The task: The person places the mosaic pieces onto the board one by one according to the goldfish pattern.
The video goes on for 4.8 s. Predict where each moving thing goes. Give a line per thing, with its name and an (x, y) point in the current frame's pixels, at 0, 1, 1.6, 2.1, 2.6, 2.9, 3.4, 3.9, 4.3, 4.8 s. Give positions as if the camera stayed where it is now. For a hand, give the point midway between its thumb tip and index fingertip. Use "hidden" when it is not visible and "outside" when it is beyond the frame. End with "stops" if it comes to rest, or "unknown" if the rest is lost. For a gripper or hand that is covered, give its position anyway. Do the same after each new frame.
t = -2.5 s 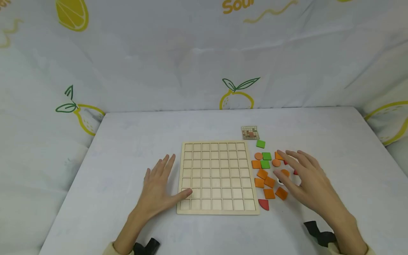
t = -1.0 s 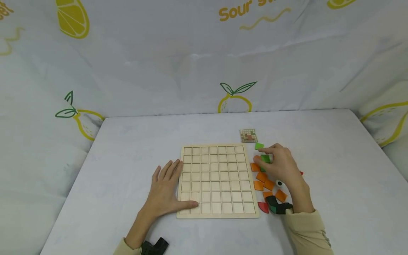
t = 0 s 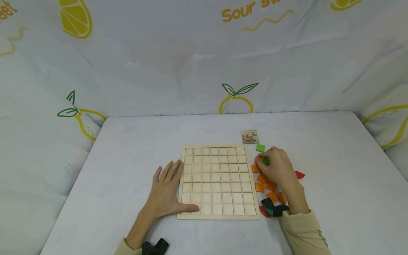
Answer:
peach round mosaic piece: (258, 159) (254, 154) (227, 162) (195, 171) (188, 182) (187, 184) stops
right hand: (262, 159) (257, 157) (230, 164) (198, 173) (191, 185) (190, 187) stops

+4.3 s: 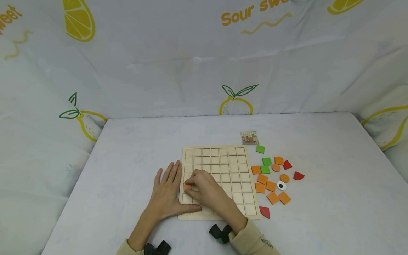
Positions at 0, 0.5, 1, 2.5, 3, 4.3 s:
right hand: (189, 190) (189, 190) (189, 189) (267, 156) (280, 160) (278, 171)

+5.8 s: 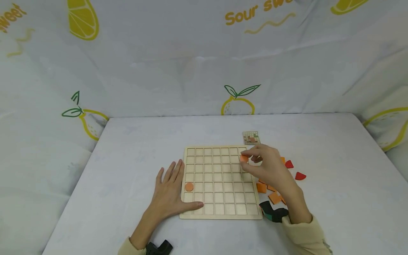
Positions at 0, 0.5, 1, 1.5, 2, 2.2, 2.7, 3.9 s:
peach round mosaic piece: (244, 159) (217, 162) (197, 165) (190, 167) stops
right hand: (248, 161) (220, 165) (200, 168) (192, 169) stops

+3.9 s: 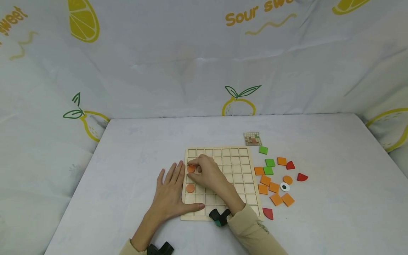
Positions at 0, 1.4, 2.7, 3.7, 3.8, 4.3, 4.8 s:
orange round mosaic piece: (288, 180) (288, 180) (288, 180) (287, 179) (287, 178) (286, 176) (280, 173)
right hand: (192, 171) (250, 179) (295, 182) (292, 183) (292, 183) (291, 181) (283, 178)

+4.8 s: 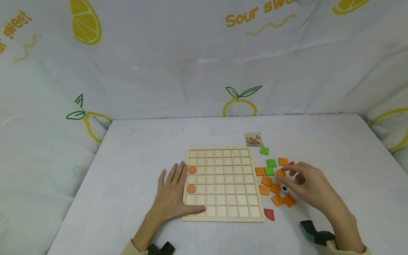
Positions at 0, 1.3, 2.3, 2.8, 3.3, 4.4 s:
orange round mosaic piece: (280, 174) (228, 191) (200, 199) stops
right hand: (284, 179) (233, 196) (202, 202) stops

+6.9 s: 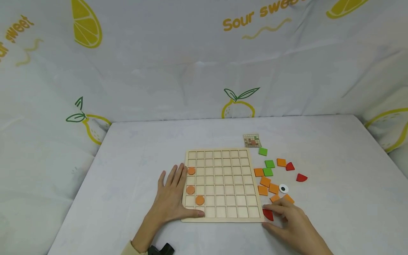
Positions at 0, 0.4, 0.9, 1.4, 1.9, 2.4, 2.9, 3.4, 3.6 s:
red quarter-circle mosaic piece: (268, 214) (268, 214) (268, 213) (269, 210) (255, 203) (239, 198) (220, 196) (210, 196) (210, 196)
right hand: (267, 219) (270, 217) (272, 218) (271, 215) (258, 208) (243, 203) (224, 200) (213, 200) (213, 200)

